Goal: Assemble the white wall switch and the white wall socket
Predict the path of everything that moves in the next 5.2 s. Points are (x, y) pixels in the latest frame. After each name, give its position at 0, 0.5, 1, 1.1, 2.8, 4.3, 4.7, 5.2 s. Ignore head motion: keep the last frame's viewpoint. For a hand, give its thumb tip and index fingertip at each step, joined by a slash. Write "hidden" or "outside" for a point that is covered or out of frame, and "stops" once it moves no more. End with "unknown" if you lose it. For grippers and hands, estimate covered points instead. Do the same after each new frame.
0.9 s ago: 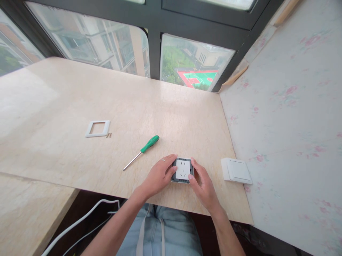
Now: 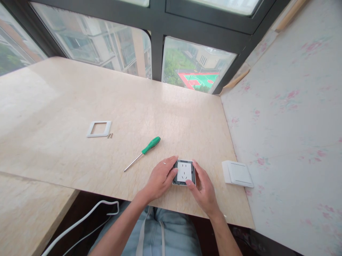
small metal screw: (112, 136) (112, 136) (112, 136) (112, 136) (112, 138) (158, 152) (183, 159) (188, 165)
left hand: (176, 169)/(179, 157) (181, 184)/(179, 158) stops

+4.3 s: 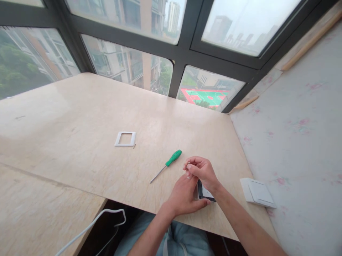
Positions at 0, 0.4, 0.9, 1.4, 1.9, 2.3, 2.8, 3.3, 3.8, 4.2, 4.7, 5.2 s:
small metal screw: (188, 165) (212, 173) (216, 179) (219, 185) (218, 185) (217, 186) stops
left hand: (210, 203)/(204, 178) (208, 205)/(202, 172) (210, 204)/(206, 169) (210, 201)/(209, 173) (210, 200)/(209, 176) (210, 200)/(210, 176) (210, 201)/(209, 176) (210, 201)/(210, 176) (211, 202)/(210, 176) (211, 202)/(209, 176) (212, 202)/(209, 176) (209, 197)/(202, 166)
right hand: (186, 165)/(185, 167) (209, 174)/(204, 166) (223, 181)/(220, 179) (222, 188)/(220, 184) (222, 190)/(218, 185) (221, 190)/(216, 184) (222, 191)/(217, 186) (223, 193)/(217, 188) (223, 192)/(219, 186) (222, 193)/(218, 187) (223, 194)/(221, 183) (214, 204)/(221, 177)

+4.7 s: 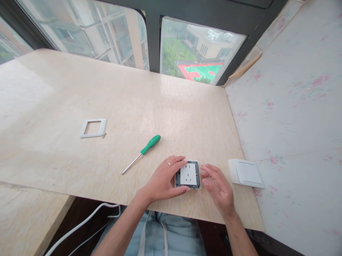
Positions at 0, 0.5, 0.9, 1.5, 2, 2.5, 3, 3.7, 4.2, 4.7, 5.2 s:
small metal screw: (104, 135) (104, 135) (104, 135) (103, 137) (104, 139) (132, 147) (167, 161) (180, 171) stops
left hand: (189, 190)/(188, 163) (184, 186)/(179, 153) (115, 156)/(115, 149) (103, 139)/(102, 139) (100, 141)/(105, 143) (128, 147)/(130, 149) (165, 158)/(167, 160) (178, 170)/(183, 171) (177, 172)/(182, 173) (177, 174)/(183, 174) (177, 176)/(184, 175)
right hand: (204, 180)/(203, 169) (192, 191)/(203, 162) (190, 187)/(199, 161) (192, 184)/(199, 161) (192, 184)/(199, 162) (191, 183)/(198, 161) (190, 184)/(199, 161) (190, 188)/(198, 163) (191, 187)/(197, 163) (192, 188)/(196, 165) (192, 187)/(199, 163)

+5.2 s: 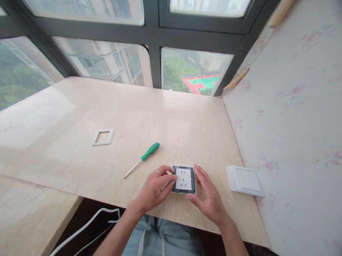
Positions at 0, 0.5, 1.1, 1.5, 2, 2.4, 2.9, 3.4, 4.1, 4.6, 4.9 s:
left hand: (172, 180)/(179, 180) (173, 181)/(178, 179) (173, 180)/(175, 181) (174, 177)/(176, 179) (173, 178)/(176, 179) (173, 183)/(175, 169) (178, 193)/(178, 169) stops
right hand: (188, 193)/(194, 168) (189, 193)/(189, 174) (189, 193)/(187, 177) (189, 192)/(187, 177) (189, 192)/(187, 177) (189, 192)/(187, 177) (189, 193)/(190, 173) (191, 191)/(191, 175) (194, 189)/(191, 181) (194, 189)/(192, 179) (195, 188)/(195, 173)

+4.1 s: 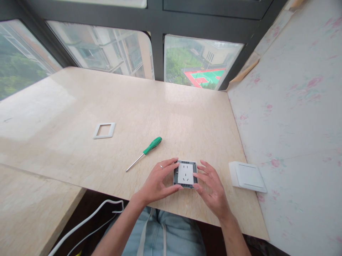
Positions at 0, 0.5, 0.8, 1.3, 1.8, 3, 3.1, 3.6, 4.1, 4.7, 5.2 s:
left hand: (180, 188)/(181, 165) (181, 188)/(181, 165) (181, 188)/(180, 165) (181, 189)/(179, 160) (183, 192)/(181, 164) (186, 189)/(188, 175) (186, 190)/(187, 175) (186, 191)/(187, 174) (186, 190)/(188, 174) stops
right hand: (196, 184)/(193, 176) (197, 183)/(194, 174) (197, 183)/(198, 168) (198, 181)/(198, 168) (198, 181)/(196, 170) (196, 180)/(192, 171) (196, 180)/(193, 171) (196, 180)/(196, 165) (196, 179)/(196, 165) stops

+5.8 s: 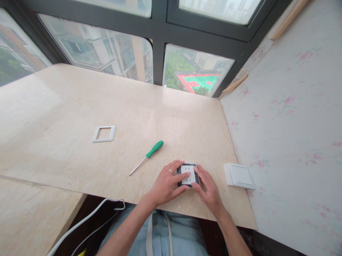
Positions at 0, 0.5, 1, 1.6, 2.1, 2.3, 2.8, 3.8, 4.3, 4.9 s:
left hand: (188, 188)/(190, 175) (188, 188)/(186, 166) unknown
right hand: (194, 183)/(194, 168) (194, 182)/(197, 165) (194, 182)/(195, 167) (193, 183)/(195, 166) (193, 182)/(195, 166) (193, 182)/(195, 166) (194, 182)/(196, 166) (200, 182)/(197, 175) (201, 181)/(198, 173) (165, 154)/(160, 147)

